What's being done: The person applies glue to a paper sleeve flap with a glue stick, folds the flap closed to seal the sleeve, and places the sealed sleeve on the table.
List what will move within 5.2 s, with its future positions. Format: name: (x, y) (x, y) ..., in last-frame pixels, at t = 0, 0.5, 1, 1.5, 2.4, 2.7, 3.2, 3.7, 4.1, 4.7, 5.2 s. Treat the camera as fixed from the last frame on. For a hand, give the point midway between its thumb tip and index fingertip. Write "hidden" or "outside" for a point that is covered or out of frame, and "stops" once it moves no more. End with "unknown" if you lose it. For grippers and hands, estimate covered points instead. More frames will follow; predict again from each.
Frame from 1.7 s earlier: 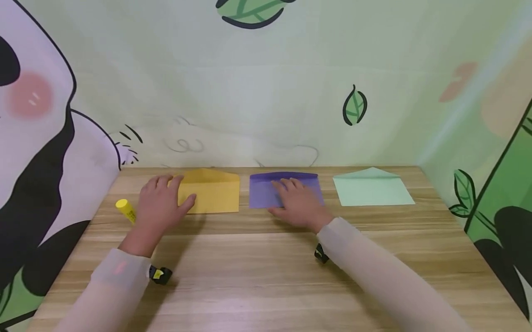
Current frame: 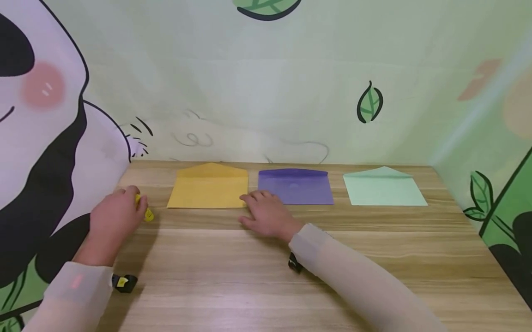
yellow glue stick: (146, 212) (158, 205) (177, 205) (195, 208) (235, 223) (247, 228) (263, 239) (279, 246) (285, 257) (286, 258) (286, 262)
yellow glue stick cap: (137, 198) (143, 201) (160, 203) (176, 207) (217, 224) (227, 228) (245, 238) (262, 245) (267, 256) (269, 257) hidden
left hand: (149, 196) (158, 197) (176, 200) (192, 204) (227, 220) (237, 225) (252, 234) (266, 241) (274, 252) (273, 248) (268, 253)
right hand: (239, 204) (235, 207) (230, 212) (229, 212) (242, 221) (250, 224) (263, 236) (277, 242) (277, 253) (277, 254) (277, 260)

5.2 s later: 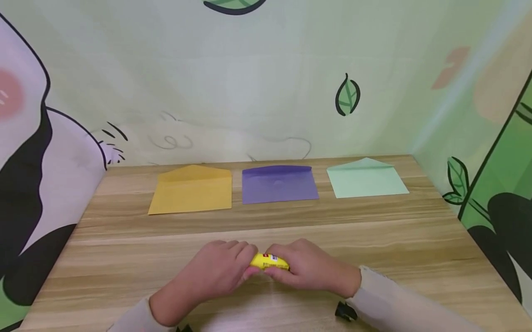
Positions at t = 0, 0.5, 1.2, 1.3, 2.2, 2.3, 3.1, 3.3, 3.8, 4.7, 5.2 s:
yellow glue stick: (270, 262) (269, 254) (267, 260) (267, 263) (277, 257) (278, 257) (326, 221) (319, 220) (320, 223) (326, 229) (324, 231)
yellow glue stick cap: hidden hidden hidden hidden hidden hidden (198, 234) (199, 227) (170, 220) (113, 207) (111, 212)
left hand: (252, 254) (251, 249) (249, 258) (251, 260) (267, 245) (265, 249) (205, 235) (206, 225) (180, 217) (129, 200) (124, 208)
right hand: (262, 261) (266, 252) (265, 254) (267, 255) (272, 255) (271, 257) (315, 224) (311, 222) (310, 223) (317, 229) (314, 229)

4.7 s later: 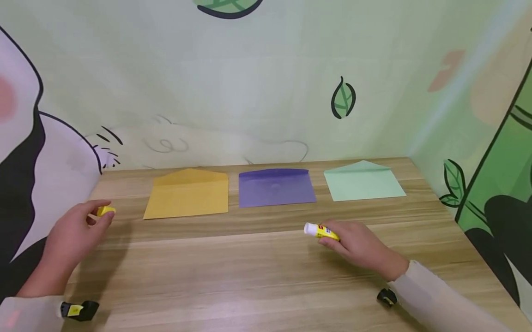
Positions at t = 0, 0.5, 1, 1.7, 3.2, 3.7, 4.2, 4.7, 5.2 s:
yellow glue stick: (322, 232) (321, 234) (321, 235) (320, 238) (308, 227) (296, 225) (286, 242) (280, 248) (276, 246)
yellow glue stick cap: (106, 212) (105, 217) (107, 222) stops
left hand: (123, 204) (119, 212) (120, 218) (118, 216) (195, 203) (243, 220) (271, 237) (274, 243) (268, 240)
right hand: (314, 233) (311, 233) (311, 234) (310, 236) (298, 227) (287, 222) (278, 238) (273, 244) (276, 243)

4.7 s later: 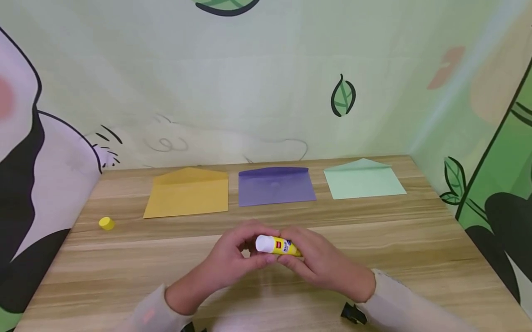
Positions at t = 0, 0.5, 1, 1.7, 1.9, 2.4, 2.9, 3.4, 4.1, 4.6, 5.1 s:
yellow glue stick: (279, 246) (275, 244) (275, 246) (275, 246) (276, 243) (274, 245) (274, 249) (273, 249) (272, 244) (273, 255) (273, 258)
right hand: (272, 243) (276, 242) (285, 249) (285, 246) (286, 241) (283, 245) (281, 251) (282, 245) (280, 244) (280, 250) (280, 249)

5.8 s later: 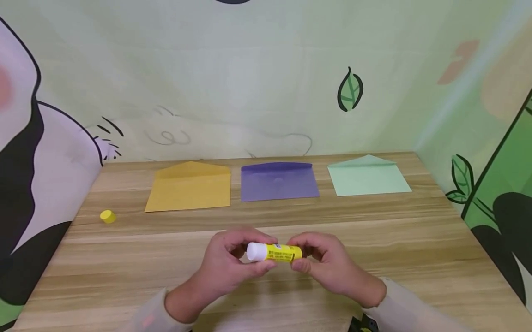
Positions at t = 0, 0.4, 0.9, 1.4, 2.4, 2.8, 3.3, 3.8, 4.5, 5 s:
yellow glue stick: (275, 253) (274, 256) (278, 256) (287, 247) (294, 239) (294, 239) (293, 241) (292, 243) (294, 237) (297, 240)
yellow paper envelope: (190, 186) (190, 186) (190, 186) (190, 186) (190, 186) (190, 187) (190, 187) (192, 190) (194, 202) (195, 215)
left hand: (270, 247) (270, 249) (272, 248) (261, 236) (177, 195) (168, 197) (171, 198) (171, 204) (173, 215) (172, 226)
right hand: (283, 248) (282, 250) (278, 252) (285, 242) (290, 236) (291, 238) (290, 239) (290, 242) (293, 237) (295, 239)

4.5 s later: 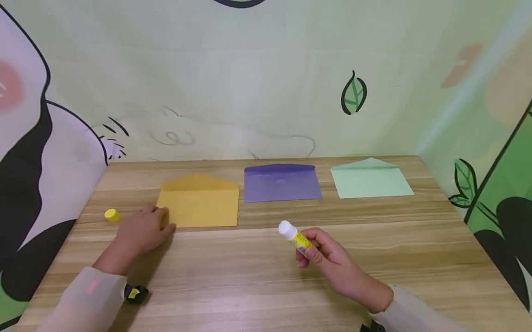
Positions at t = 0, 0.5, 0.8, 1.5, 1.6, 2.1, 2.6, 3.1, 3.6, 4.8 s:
yellow paper envelope: (198, 201) (199, 215) (200, 219) (217, 229) (219, 229) (239, 231) (246, 230) (254, 230) (266, 232) (285, 232)
left hand: (176, 214) (175, 226) (177, 231) (192, 242) (194, 242) (211, 243) (214, 241) (221, 237) (230, 240) (248, 241)

